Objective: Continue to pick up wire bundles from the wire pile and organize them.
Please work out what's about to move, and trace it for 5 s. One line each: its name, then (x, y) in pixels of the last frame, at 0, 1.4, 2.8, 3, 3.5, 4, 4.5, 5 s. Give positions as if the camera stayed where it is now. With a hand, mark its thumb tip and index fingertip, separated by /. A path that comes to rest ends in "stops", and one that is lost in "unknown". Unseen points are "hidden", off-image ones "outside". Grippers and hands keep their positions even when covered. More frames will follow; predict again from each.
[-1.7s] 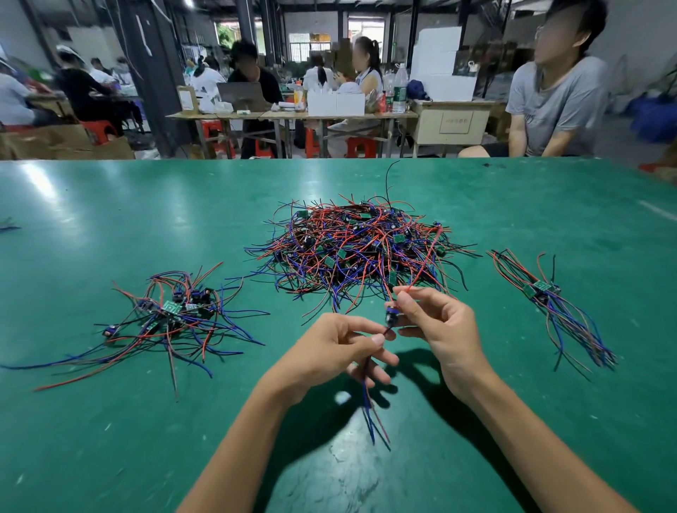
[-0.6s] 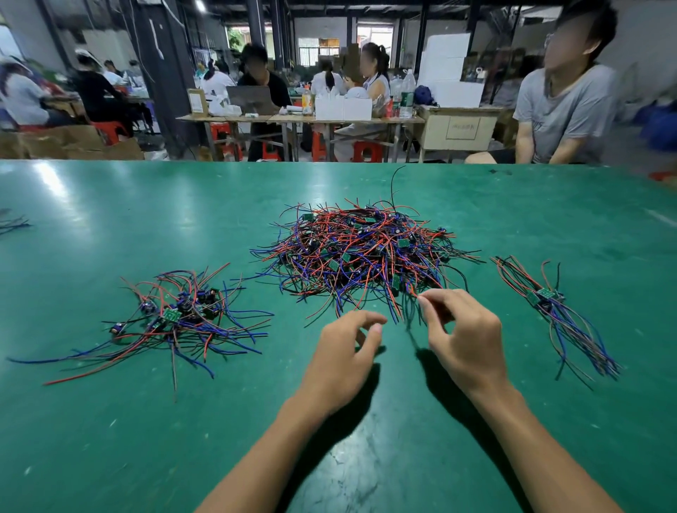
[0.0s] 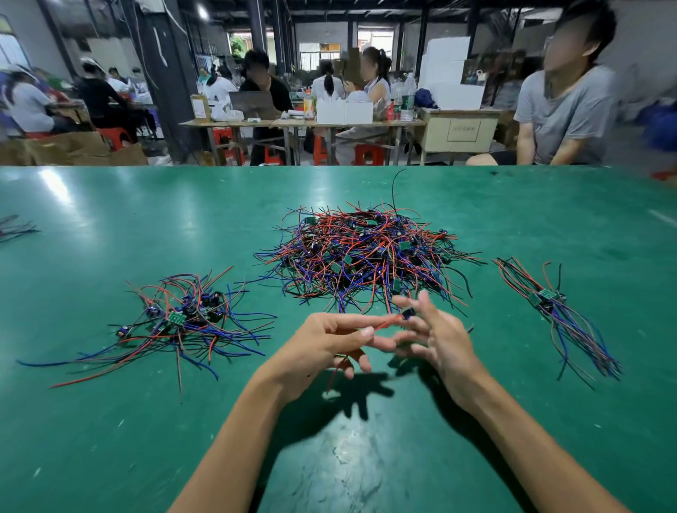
small circuit board with wires: (402, 316) (194, 309) hidden hidden hidden hidden hidden hidden
small circuit board with wires: hidden (413, 314) (395, 310) (361, 279) (182, 310) hidden hidden hidden
small circuit board with wires: hidden hidden hidden hidden (446, 305) (451, 328) (379, 333) (206, 303)
left hand: (372, 332)/(387, 322) (211, 310)/(201, 320) (362, 323)/(375, 339) (328, 289)/(345, 300) (182, 304)/(168, 325) (333, 309)/(332, 301) (374, 338)/(374, 336) (214, 309)/(208, 298)
right hand: (416, 291)/(390, 305) (416, 318)/(422, 320) (411, 295)/(398, 298) (411, 295)/(401, 298) (438, 334)/(447, 341) (444, 328)/(462, 350) (387, 335)/(391, 334) (439, 305)/(453, 302)

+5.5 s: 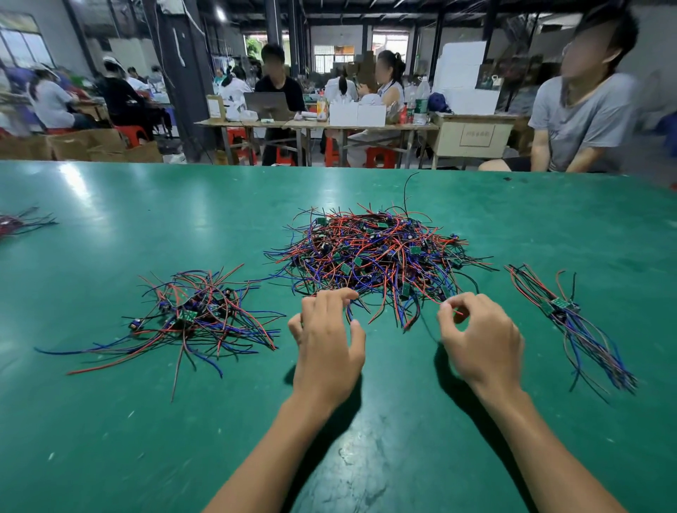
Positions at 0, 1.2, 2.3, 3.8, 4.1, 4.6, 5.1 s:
small circuit board with wires: (450, 305) (304, 275) hidden hidden hidden hidden hidden
small circuit board with wires: hidden (383, 313) (378, 287) hidden hidden hidden hidden
small circuit board with wires: hidden hidden hidden (347, 298) (363, 304) (346, 302) (354, 294)
left hand: (354, 321)/(357, 296) (312, 273)/(325, 281) (372, 307)/(388, 300) (343, 294)/(348, 292) (369, 309)/(363, 297) (364, 307)/(371, 304) (362, 309)/(361, 308)
right hand: (447, 304)/(447, 310) (439, 308)/(444, 292) (399, 311)/(386, 315) (456, 289)/(457, 279) (389, 332)/(387, 299) (393, 328)/(381, 312) (439, 303)/(415, 301)

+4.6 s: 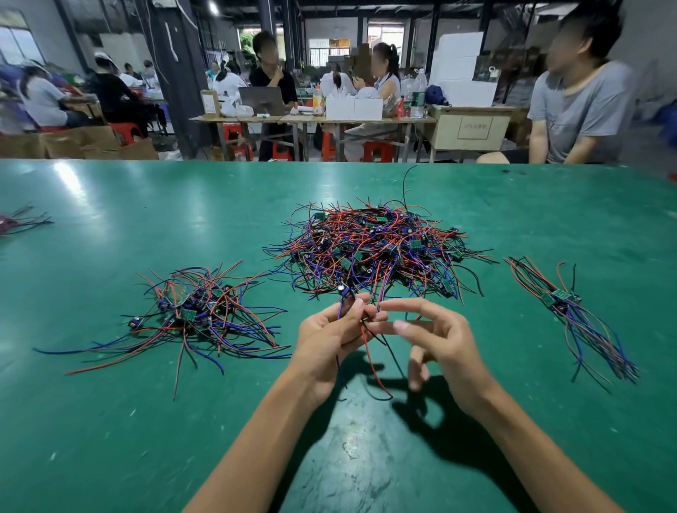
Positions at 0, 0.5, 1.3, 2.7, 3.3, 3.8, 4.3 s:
small circuit board with wires: (347, 296) (355, 289) (193, 298) hidden hidden hidden hidden
small circuit board with wires: hidden hidden (411, 323) (387, 310) (380, 316) (215, 304) hidden
small circuit board with wires: hidden hidden hidden hidden hidden (413, 321) (421, 303)
left hand: (365, 302)/(372, 298) (363, 304)/(362, 302) (252, 305)/(204, 290) (392, 336)/(391, 322) (368, 301)/(381, 303) (230, 301)/(209, 292) (401, 328)/(405, 304)
right hand: (394, 322)/(382, 305) (440, 296)/(416, 294) (395, 324)/(401, 318) (403, 304)/(390, 315) (389, 316)/(382, 324) (408, 320)/(412, 314) (427, 288)/(404, 290)

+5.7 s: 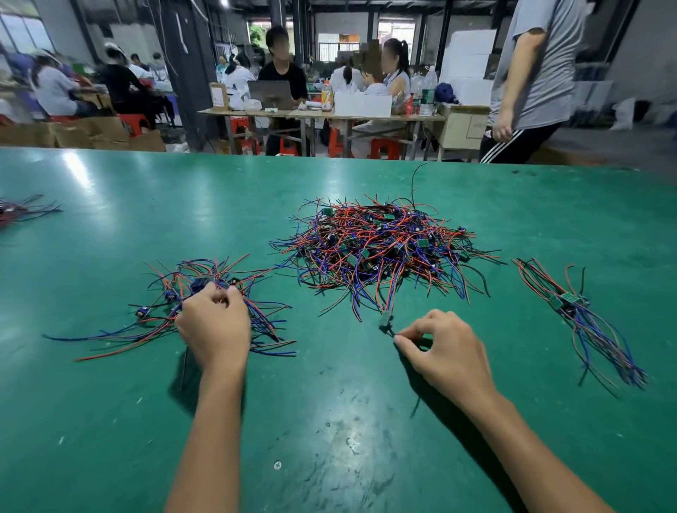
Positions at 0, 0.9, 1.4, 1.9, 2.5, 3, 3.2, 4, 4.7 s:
small circuit board with wires: (386, 320) (366, 300) (194, 340) (194, 340) (194, 340) (194, 340) (194, 340) hidden hidden
small circuit board with wires: hidden hidden (393, 307) (374, 314) hidden hidden hidden hidden hidden
small circuit board with wires: hidden hidden hidden hidden (422, 300) (371, 293) (398, 315) (198, 292) hidden
small circuit board with wires: hidden hidden hidden hidden hidden hidden hidden (402, 297) (378, 298)
left hand: (228, 288)/(232, 299) (371, 304)/(373, 295) (270, 284)/(261, 263) (369, 298)/(379, 300) (258, 282)/(251, 260) (360, 302)/(371, 302) (377, 318)/(385, 317) (238, 290)/(222, 278) (365, 310)/(374, 306)
right hand: (394, 336)/(398, 337) (412, 307)/(408, 291) (392, 320)/(396, 313) (387, 332)/(383, 326) (429, 304)/(428, 308) (385, 323)/(370, 350) (424, 288)/(405, 292) (406, 305)/(408, 309) (404, 288)/(382, 302)

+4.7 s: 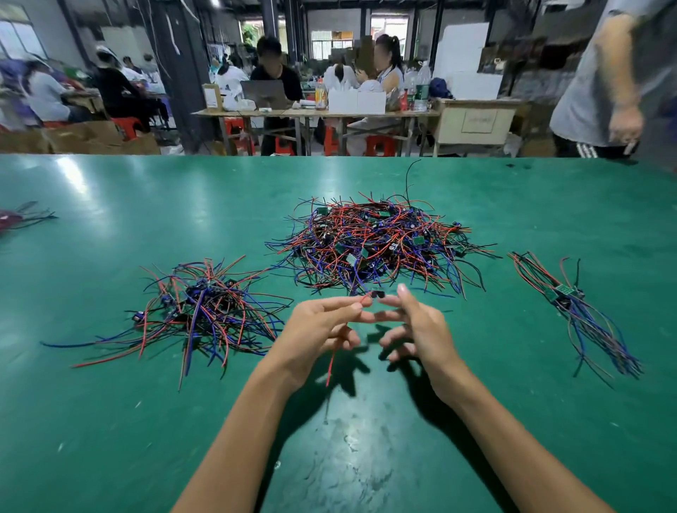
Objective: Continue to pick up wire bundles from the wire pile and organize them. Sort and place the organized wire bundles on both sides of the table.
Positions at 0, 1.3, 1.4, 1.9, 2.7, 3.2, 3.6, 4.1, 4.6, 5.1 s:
small circuit board with wires: (373, 296) (193, 294) hidden hidden hidden hidden hidden hidden hidden hidden
small circuit board with wires: hidden (380, 305) (386, 297) (360, 340) (367, 307) (207, 298) (208, 288) stops
small circuit board with wires: hidden hidden hidden hidden hidden (354, 287) (354, 284) (361, 310) (355, 295) (388, 305)
left hand: (361, 308)/(370, 303) (240, 299)/(210, 304) (260, 283)/(237, 275) (358, 335)/(349, 308) (360, 313)/(361, 288) (229, 313)/(218, 303) (297, 300)/(303, 278) (359, 315)/(353, 272) (338, 284)/(363, 277) (349, 290)/(364, 278)
right hand: (399, 285)/(378, 300) (391, 303)/(391, 305) (396, 295)/(397, 302) (362, 317)/(362, 352) (378, 317)/(383, 296) (377, 320)/(382, 311) (355, 288)/(366, 289) (392, 313)/(394, 322) (394, 290)/(376, 322) (412, 285)/(395, 295)

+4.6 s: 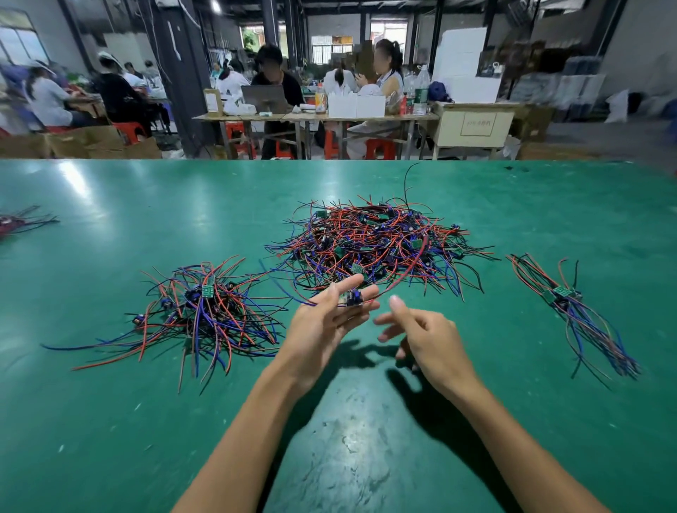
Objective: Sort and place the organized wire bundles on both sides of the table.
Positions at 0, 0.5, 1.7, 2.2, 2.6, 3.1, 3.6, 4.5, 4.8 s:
small circuit board with wires: (353, 297) (386, 307) (391, 334) (391, 332) (383, 347) (377, 344) (397, 336) (358, 307) (409, 295)
left hand: (337, 286)/(361, 279) (347, 292)/(363, 280) (395, 359)/(408, 329) (402, 350)/(409, 335) (398, 334)/(404, 330) (386, 326)/(402, 332) (397, 333)/(409, 349) (352, 292)/(352, 294) (399, 319)/(392, 292)
right hand: (392, 292)/(374, 324) (410, 287)/(393, 298) (403, 299)/(395, 295) (402, 307)/(398, 303) (395, 311)/(388, 309) (383, 310)/(372, 317) (403, 310)/(383, 317) (374, 308)/(376, 308) (418, 282)/(407, 296)

